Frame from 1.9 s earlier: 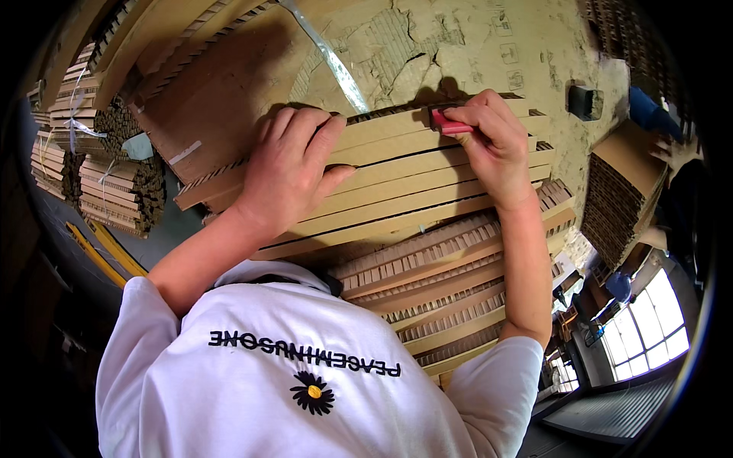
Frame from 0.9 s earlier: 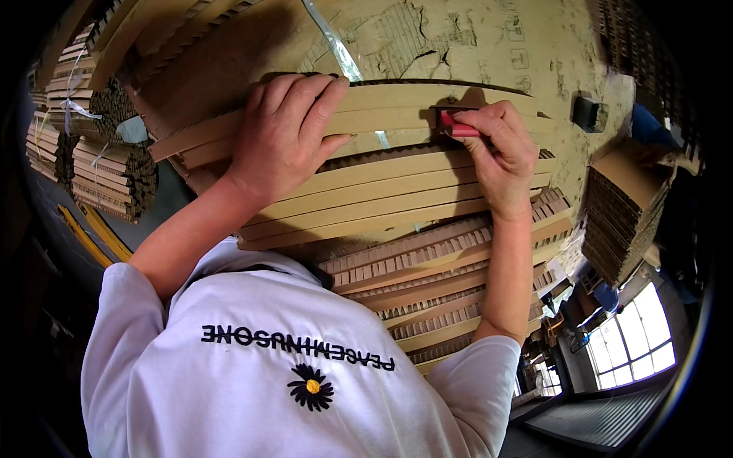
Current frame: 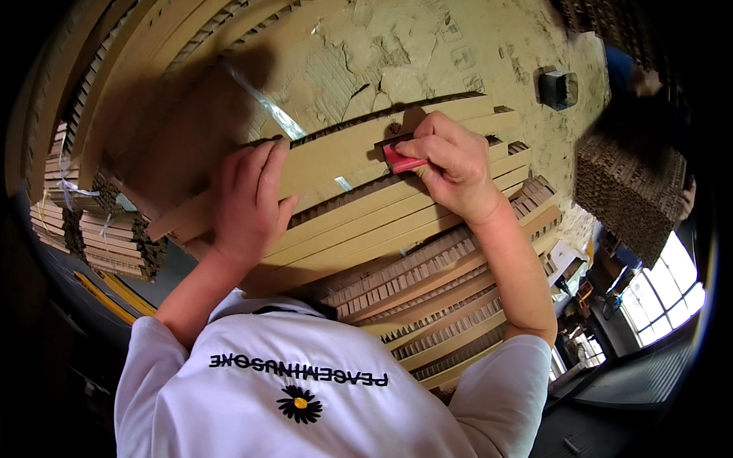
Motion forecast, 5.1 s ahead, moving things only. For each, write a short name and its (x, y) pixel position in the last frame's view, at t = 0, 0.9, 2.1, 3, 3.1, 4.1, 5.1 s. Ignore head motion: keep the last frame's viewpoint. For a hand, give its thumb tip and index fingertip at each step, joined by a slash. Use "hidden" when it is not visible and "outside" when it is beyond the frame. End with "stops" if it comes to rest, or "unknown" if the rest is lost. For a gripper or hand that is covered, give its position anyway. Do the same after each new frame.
red and black hand stamp: (402, 157) (524, 189) (359, 146) (350, 141) (350, 140) (374, 159) (373, 159)
pair of honeycomb cardboard strips: (321, 164) (184, 123) stops
bunch of four honeycomb cardboard strips: (361, 222) (372, 202) (300, 181) stops
left hand: (287, 194)/(282, 144) (320, 273)/(335, 224) (277, 232)/(261, 169) (275, 238)/(262, 171) (274, 239)/(262, 171) (275, 235)/(263, 167) (269, 232)/(260, 169)
right hand: (416, 156)/(405, 152) (532, 197)/(525, 190) (361, 155)/(361, 135) (350, 144)/(346, 128) (350, 144)/(347, 128) (375, 166)/(371, 149) (378, 161)/(367, 149)

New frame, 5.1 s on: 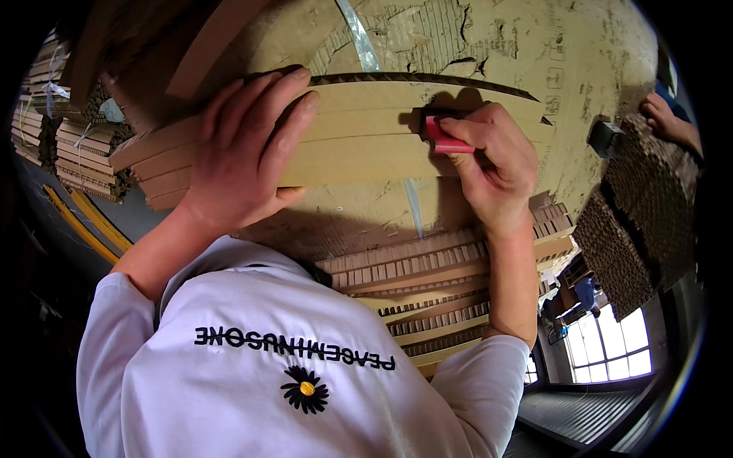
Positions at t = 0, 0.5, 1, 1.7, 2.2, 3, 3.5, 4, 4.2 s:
red and black hand stamp: (447, 135) (453, 166) (449, 154) (443, 155) (468, 168) (434, 176) (432, 182) (428, 183) (433, 176)
right hand: (447, 139)/(449, 123) (453, 174)/(463, 156) (447, 165)/(453, 148) (444, 163)/(449, 149) (464, 175)/(476, 160) (432, 187)/(438, 172) (434, 197)/(438, 179) (435, 192)/(433, 178) (451, 178)/(453, 167)

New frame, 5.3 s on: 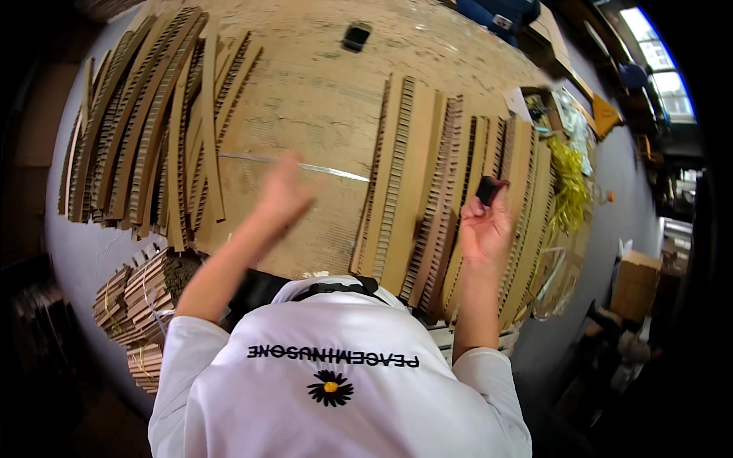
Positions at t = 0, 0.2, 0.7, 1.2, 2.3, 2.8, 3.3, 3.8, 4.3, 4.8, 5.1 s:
red and black hand stamp: (489, 190) (431, 201) (342, 179) (347, 164) (338, 202) (353, 204) (347, 220) (376, 289) (377, 248) (368, 218) (369, 207)
bunch of long honeycomb cardboard strips: (393, 177) (390, 176) (330, 161) (305, 155) (310, 172) (295, 154) (312, 150) (317, 149) (308, 149) stops
left hand: (315, 179)/(293, 157) (382, 220)/(359, 196) (305, 185)/(304, 178) (289, 187)/(275, 163) (269, 195)/(265, 178) (268, 182)/(257, 169) (334, 200)/(319, 182) (324, 183)/(312, 165) (323, 177)/(314, 167) (293, 183)/(284, 174) (284, 179)/(273, 173)
right hand: (501, 189)/(492, 185) (443, 197)/(440, 192) (351, 175)/(343, 174) (351, 157)/(346, 156) (343, 194)/(337, 196) (356, 197)/(350, 199) (358, 219)/(350, 219) (387, 288)/(381, 282) (388, 249)/(380, 243) (382, 214)/(375, 217) (379, 202)/(374, 206)

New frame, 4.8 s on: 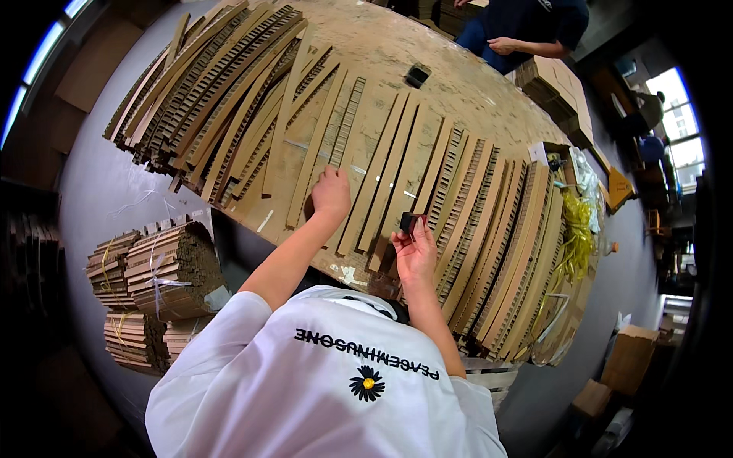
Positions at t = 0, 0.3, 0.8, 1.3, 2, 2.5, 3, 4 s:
red and black hand stamp: (410, 223) (411, 216) (412, 203) (387, 178) (453, 207) (448, 225) (406, 216) (425, 205)
bunch of long honeycomb cardboard strips: (361, 160) (364, 160) (362, 161) (371, 168) (378, 161) (363, 169) (357, 167) (370, 172)
left hand: (343, 187)/(338, 177) (336, 182)/(327, 174) (332, 183)/(325, 167) (334, 178)/(328, 160) (375, 189)/(374, 174) (320, 176)/(317, 161) (312, 171)/(304, 157) (363, 201)/(358, 193)
right hand: (423, 221)/(416, 224) (421, 213)/(416, 216) (421, 199)/(417, 200) (390, 174)/(388, 178) (459, 207)/(455, 206) (460, 226)/(454, 226) (413, 215)/(411, 214) (434, 203)/(429, 203)

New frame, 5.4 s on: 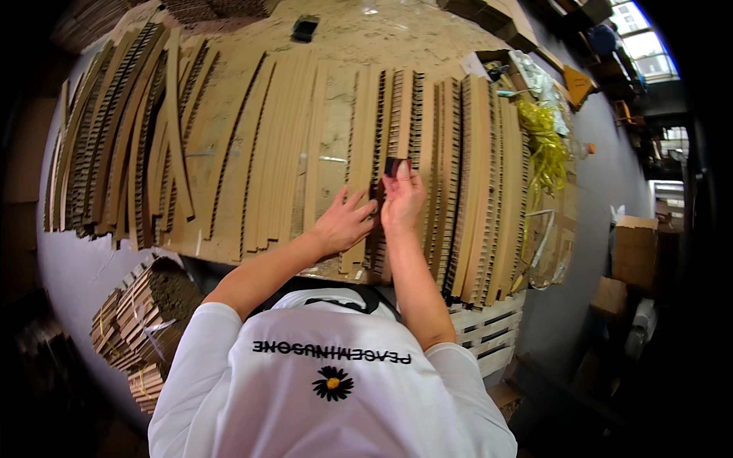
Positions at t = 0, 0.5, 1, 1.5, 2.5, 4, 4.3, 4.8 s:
red and black hand stamp: (395, 168) (380, 169) (371, 167) (353, 147) (349, 81) (230, 111) (230, 118) (229, 119)
bunch of long honeycomb cardboard strips: (278, 155) (278, 155) (278, 155) (260, 147) (212, 162) (200, 141) (198, 142) (195, 146)
small bunch of honeycomb cardboard strips: (361, 166) (358, 158) (333, 164) (323, 153) (284, 162) stops
left hand: (363, 235)/(368, 222) (365, 228)/(373, 205) (352, 216)/(354, 202) (301, 187)/(290, 165) (198, 228)/(178, 218) (229, 164)/(212, 150) stops
right hand: (404, 163)/(398, 167) (387, 164)/(382, 168) (377, 161)/(375, 159) (359, 139)/(357, 143) (354, 74)/(350, 77) (231, 114)/(228, 107) (231, 121)/(229, 115) (230, 124)/(228, 116)

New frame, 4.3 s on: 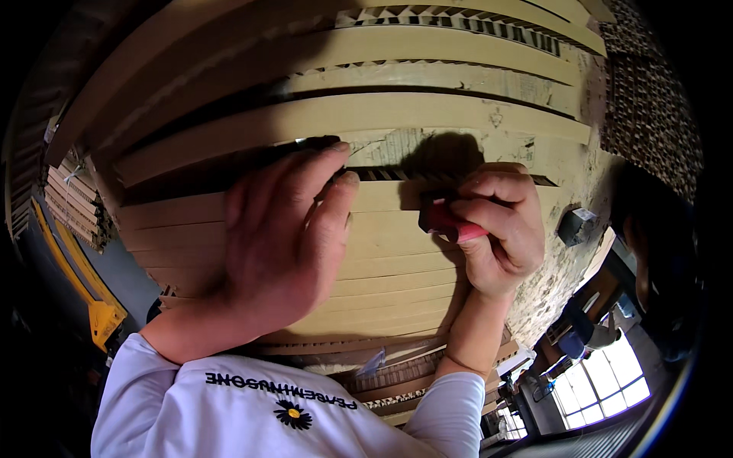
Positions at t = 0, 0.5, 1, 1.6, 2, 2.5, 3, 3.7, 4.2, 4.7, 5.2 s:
red and black hand stamp: (449, 221) (445, 213) (441, 211) (446, 209) (461, 245) (445, 245) (442, 238) (523, 265) (440, 263) (434, 262) (427, 267)
bunch of long honeycomb cardboard strips: (364, 227) (340, 219) (336, 214) (377, 246) (364, 247) (369, 237) (364, 229) (375, 263) (359, 251) (386, 240) (411, 216)
left hand: (327, 223)/(346, 179) (329, 221)/(348, 178) (331, 222)/(347, 176) (333, 224)/(361, 200) (323, 225)/(359, 199) (327, 229)/(362, 201) (327, 231)/(364, 201) (328, 219)/(360, 195) (329, 225)/(358, 199) (322, 222)/(360, 194) (327, 229)/(355, 205)
right hand: (441, 238)/(456, 203) (434, 235)/(453, 200) (427, 225)/(452, 195) (457, 222)/(468, 205) (454, 253)/(468, 233) (433, 255)/(448, 233) (433, 248)/(448, 227) (488, 277)/(505, 249) (428, 274)/(444, 252) (431, 270)/(439, 249) (432, 273)/(434, 256)

